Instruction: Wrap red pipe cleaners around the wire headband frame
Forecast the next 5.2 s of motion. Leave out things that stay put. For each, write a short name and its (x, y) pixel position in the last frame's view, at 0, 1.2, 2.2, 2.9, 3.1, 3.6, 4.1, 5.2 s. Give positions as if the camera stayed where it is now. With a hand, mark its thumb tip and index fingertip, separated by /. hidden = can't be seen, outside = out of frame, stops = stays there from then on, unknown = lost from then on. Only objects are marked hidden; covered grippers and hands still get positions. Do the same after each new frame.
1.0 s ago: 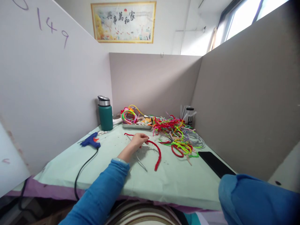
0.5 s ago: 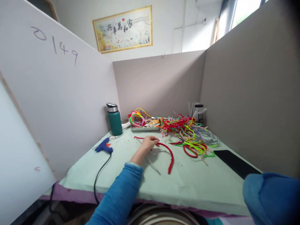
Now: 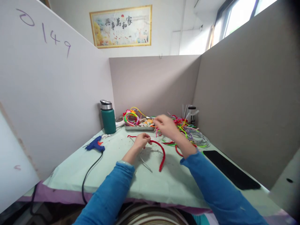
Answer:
red pipe cleaner: (134, 137) (136, 137) (148, 150) (147, 151) (147, 151) (148, 148) (149, 148) (140, 135)
left hand: (150, 139)/(151, 139) (152, 140)/(155, 138) (153, 140)/(153, 144) (152, 143)/(153, 144) (152, 144)/(153, 143) (156, 138)/(153, 145) (159, 141)/(154, 145) (155, 139)/(151, 145)
right hand: (154, 124)/(154, 124) (155, 140)/(154, 141) (156, 140)/(153, 141) (155, 140)/(153, 141) (156, 141)/(153, 142) (155, 141)/(153, 142) (156, 141)/(155, 142) (153, 142)/(154, 144)

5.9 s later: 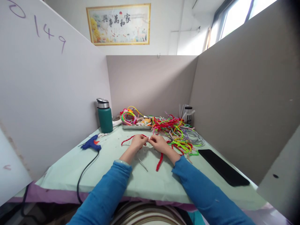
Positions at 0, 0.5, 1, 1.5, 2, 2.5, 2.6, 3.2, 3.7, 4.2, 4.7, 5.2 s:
red pipe cleaner: (132, 137) (133, 137) (148, 138) (144, 148) (143, 150) (143, 151) (143, 151) (144, 146) (144, 147) (142, 135) (139, 132) (135, 134)
left hand: (148, 138)/(147, 143) (149, 139)/(151, 137) (150, 139)/(151, 140) (150, 139)/(150, 142) (152, 139)/(148, 144) (151, 143)/(150, 144) (151, 144)/(150, 144) (153, 139)/(150, 144) (153, 137)/(150, 146) (152, 134)/(150, 140) (152, 140)/(150, 144) (151, 137)/(146, 145)

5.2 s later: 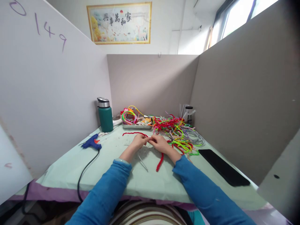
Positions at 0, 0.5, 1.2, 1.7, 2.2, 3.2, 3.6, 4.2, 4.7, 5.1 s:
red pipe cleaner: (135, 133) (136, 133) (133, 136) (139, 133) (133, 138) (149, 141) (142, 153) (143, 154) (144, 155) (143, 151)
left hand: (151, 137)/(147, 144) (150, 136)/(148, 143) (151, 139)/(151, 138) (150, 139)/(152, 137) (150, 140)/(152, 138) (150, 140)/(149, 143) (151, 140)/(149, 143) (151, 143)/(150, 144) (150, 142)/(149, 141) (150, 139)/(151, 138)

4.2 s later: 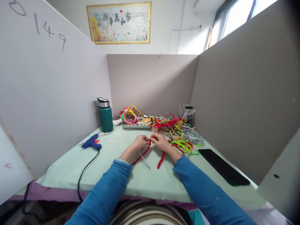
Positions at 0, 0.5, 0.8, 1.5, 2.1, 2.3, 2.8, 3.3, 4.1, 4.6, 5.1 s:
red pipe cleaner: (143, 154) (144, 155) (143, 151) (144, 149) (141, 129) stops
left hand: (151, 143)/(150, 143) (150, 141)/(149, 141) (150, 139)/(151, 138) (153, 138)/(151, 139) (147, 131)/(148, 139) (147, 131)/(148, 139) (150, 137)/(149, 142) stops

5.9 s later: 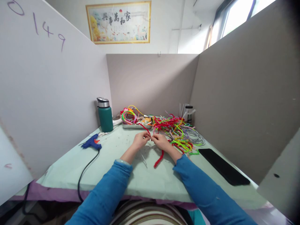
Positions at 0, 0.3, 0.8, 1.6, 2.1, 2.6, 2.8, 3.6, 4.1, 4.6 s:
red pipe cleaner: (145, 128) (144, 129) (142, 133) (148, 139) (148, 136) (148, 143) (148, 145) (147, 155) stops

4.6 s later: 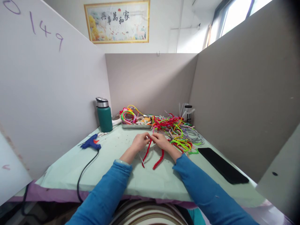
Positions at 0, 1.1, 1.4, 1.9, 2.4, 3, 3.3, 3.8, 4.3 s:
red pipe cleaner: (147, 153) (147, 127) (143, 125) (143, 126) (143, 128) (141, 128) (147, 126) (150, 128) (151, 137)

